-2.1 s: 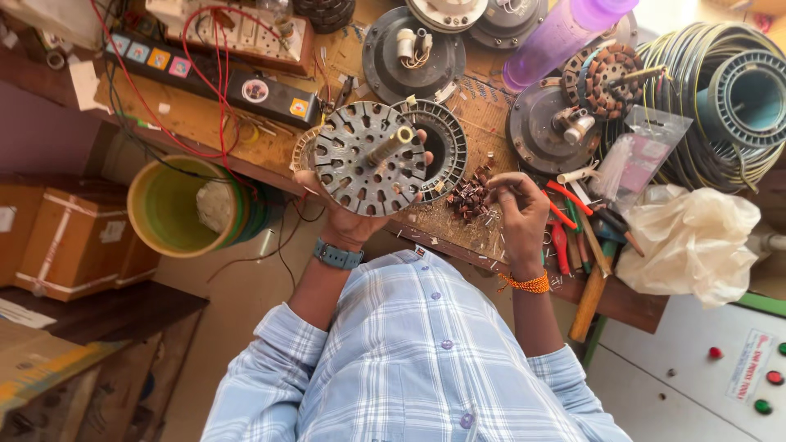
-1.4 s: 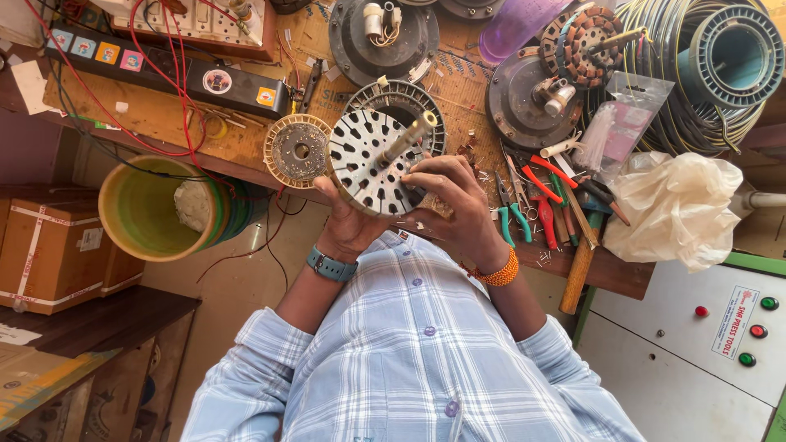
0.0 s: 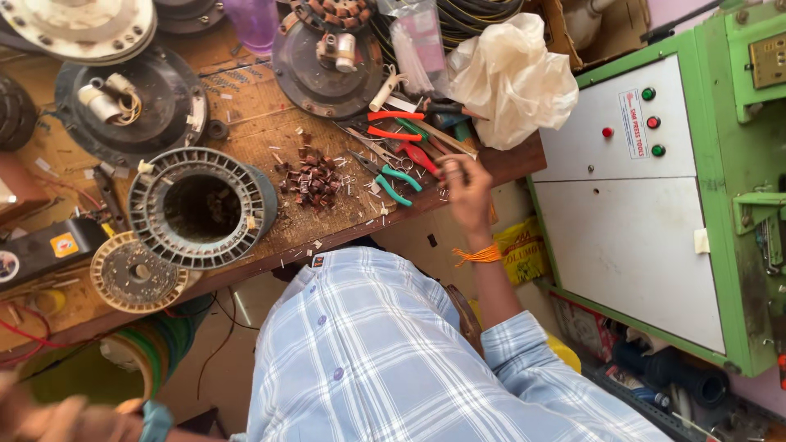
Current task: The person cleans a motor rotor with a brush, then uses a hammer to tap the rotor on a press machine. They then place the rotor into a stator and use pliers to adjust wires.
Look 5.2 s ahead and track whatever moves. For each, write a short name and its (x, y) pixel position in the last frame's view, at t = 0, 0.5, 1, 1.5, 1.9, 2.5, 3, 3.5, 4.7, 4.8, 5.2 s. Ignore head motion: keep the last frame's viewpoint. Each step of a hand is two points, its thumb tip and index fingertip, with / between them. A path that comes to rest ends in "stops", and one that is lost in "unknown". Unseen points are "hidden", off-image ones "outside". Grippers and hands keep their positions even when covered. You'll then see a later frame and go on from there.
slotted metal motor rotor with shaft: (66, 346) outside outside (16, 385) (122, 333) (117, 326) (69, 258) (92, 289) (133, 263) (150, 260) (56, 313)
paintbrush with red handle: (414, 152) (415, 158) (445, 140) (473, 105) (207, 172) (127, 84) (218, 176) (167, 125) (205, 110) (183, 148) (218, 156)
left hand: outside outside outside outside outside/(73, 270) (132, 433)/(30, 258) (71, 342)/outside (84, 397)/outside (118, 339)/(105, 242) (124, 321)/(133, 247) (1, 441)/outside
right hand: (448, 160)/(437, 160) (430, 186)/(438, 163) (489, 126)/(493, 128) (460, 90)/(464, 83) (182, 186)/(165, 164) (69, 135)/(19, 97) (169, 181)/(132, 167) (164, 131)/(132, 95) (166, 113)/(157, 92) (173, 131)/(163, 128) (185, 159)/(179, 156)

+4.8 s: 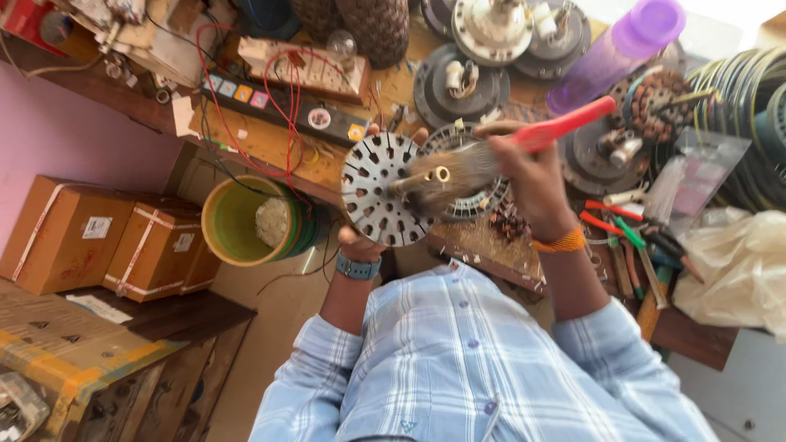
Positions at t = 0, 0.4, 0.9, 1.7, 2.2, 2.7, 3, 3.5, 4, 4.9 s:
slotted metal motor rotor with shaft: (388, 189) (387, 176) (427, 165) (437, 174) (406, 157) (403, 173) (380, 174) (378, 199) (457, 203) (477, 162)
paintbrush with red handle: (513, 145) (552, 163) (493, 201) (618, 111) (525, 238) (531, 133) (495, 159) (663, 217) (645, 239) (645, 239)
left hand: (353, 210)/(381, 175) (324, 214)/(380, 124) (364, 185)/(428, 143) (428, 153)/(470, 136) (389, 146)/(436, 110) (381, 156)/(427, 132) (356, 157)/(402, 123) (369, 185)/(406, 154) (434, 179)/(480, 176) (453, 195)/(447, 171)
right hand: (515, 132)/(505, 127) (522, 151)/(520, 147) (462, 191)/(453, 168) (570, 90)/(588, 60) (497, 250)/(481, 229) (498, 119)/(491, 114) (482, 152)/(473, 147) (710, 192)/(678, 183) (528, 205)/(516, 188) (446, 208)/(503, 133)

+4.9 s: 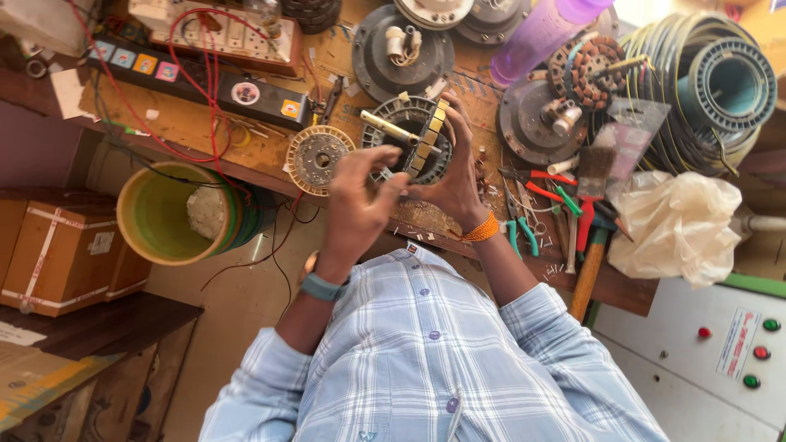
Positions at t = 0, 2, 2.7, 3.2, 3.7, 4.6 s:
slotted metal motor rotor with shaft: (424, 140) (435, 223) (450, 250) (454, 209) (508, 174) outside
blue-headed hammer with wooden handle: (594, 258) (594, 258) (592, 270) (589, 278) (608, 365) outside
left hand: (400, 178)/(392, 152) (452, 182)/(475, 162) (455, 232)/(483, 174) (458, 170)/(491, 139) (539, 146)/(567, 140) outside
right hand: (394, 190)/(448, 108) (634, 384)/(612, 344) (575, 264)/(578, 251) (564, 278)/(586, 267) (558, 378)/(610, 379) outside

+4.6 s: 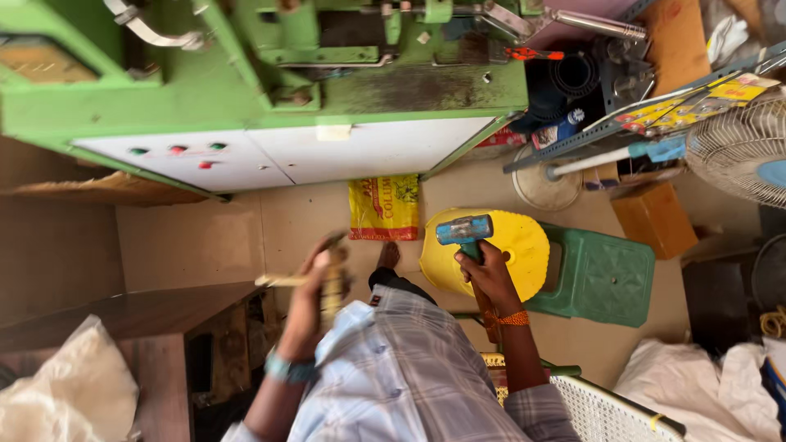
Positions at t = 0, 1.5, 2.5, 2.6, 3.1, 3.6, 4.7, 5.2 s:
slotted metal motor rotor with shaft: (333, 282) (426, 136) (433, 132) (434, 134) (430, 130) stops
blue-headed hammer with wooden handle: (473, 254) (470, 101) (463, 94) (460, 105) (464, 97) (460, 97) (471, 88) (467, 87)
left hand: (326, 257)/(336, 231) (434, 138)/(392, 76) (436, 139)/(396, 73) (435, 135)/(398, 73) (440, 138)/(406, 73) (434, 137)/(382, 79) (439, 135)/(408, 74) (439, 135)/(391, 81)
right hand: (455, 255)/(461, 254) (455, 105)/(461, 100) (449, 97)/(454, 91) (444, 104)/(453, 95) (448, 96)/(456, 95) (442, 91)/(451, 89) (458, 83)/(463, 87) (450, 84)/(458, 82)

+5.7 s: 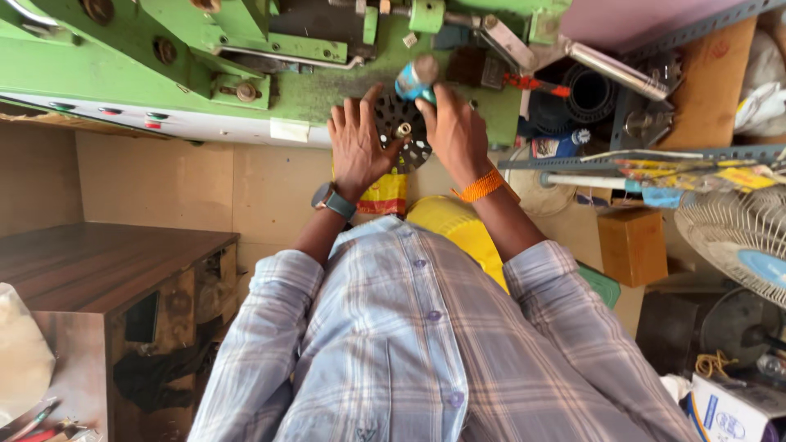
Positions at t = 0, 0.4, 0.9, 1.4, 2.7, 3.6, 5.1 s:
blue-headed hammer with wooden handle: (432, 107) (466, 108) (467, 117) (434, 106) (430, 104) (440, 124) (441, 107)
left hand: (407, 140)/(374, 86) (396, 149)/(391, 75) (412, 138)/(366, 69) (409, 137)/(363, 72) (401, 145)/(370, 88) (397, 143)/(362, 70) (405, 144)/(365, 74)
right hand: (419, 103)/(436, 98) (454, 105)/(453, 104) (453, 113)/(453, 115) (417, 98)/(430, 87) (409, 99)/(422, 93) (421, 108)/(431, 94) (423, 99)/(435, 93)

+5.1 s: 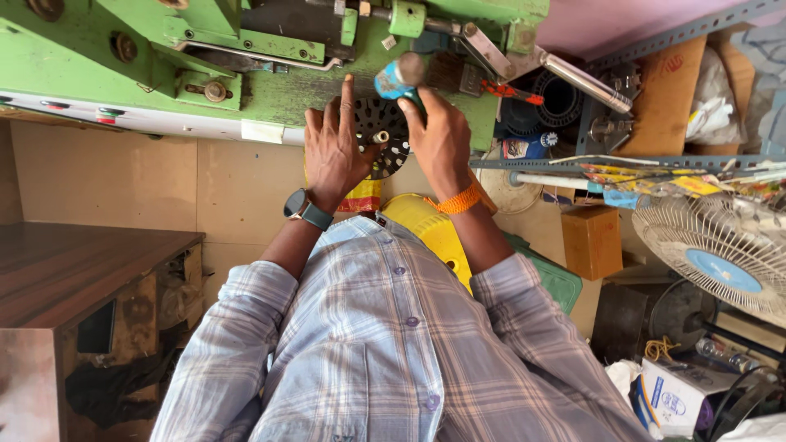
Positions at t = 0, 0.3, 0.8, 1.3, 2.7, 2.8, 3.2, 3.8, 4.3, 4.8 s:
blue-headed hammer with wooden handle: (419, 110) (406, 119) (450, 112) (420, 115) (424, 114) (429, 111) (426, 114) (441, 115) (425, 116) (443, 119)
left hand: (382, 146)/(342, 75) (381, 147)/(340, 75) (382, 151)/(356, 78) (385, 150)/(349, 79) (386, 150)/(350, 75) (388, 150)/(350, 76) (381, 151)/(385, 83) (390, 147)/(362, 73) (388, 146)/(353, 72) (392, 148)/(361, 75)
right hand: (401, 102)/(413, 96) (388, 105)/(401, 98) (435, 104)/(443, 99) (402, 105)/(414, 102) (408, 104)/(417, 99) (411, 105)/(421, 99) (408, 103)/(418, 100) (423, 104)/(432, 96) (407, 104)/(417, 98) (430, 112)/(439, 109)

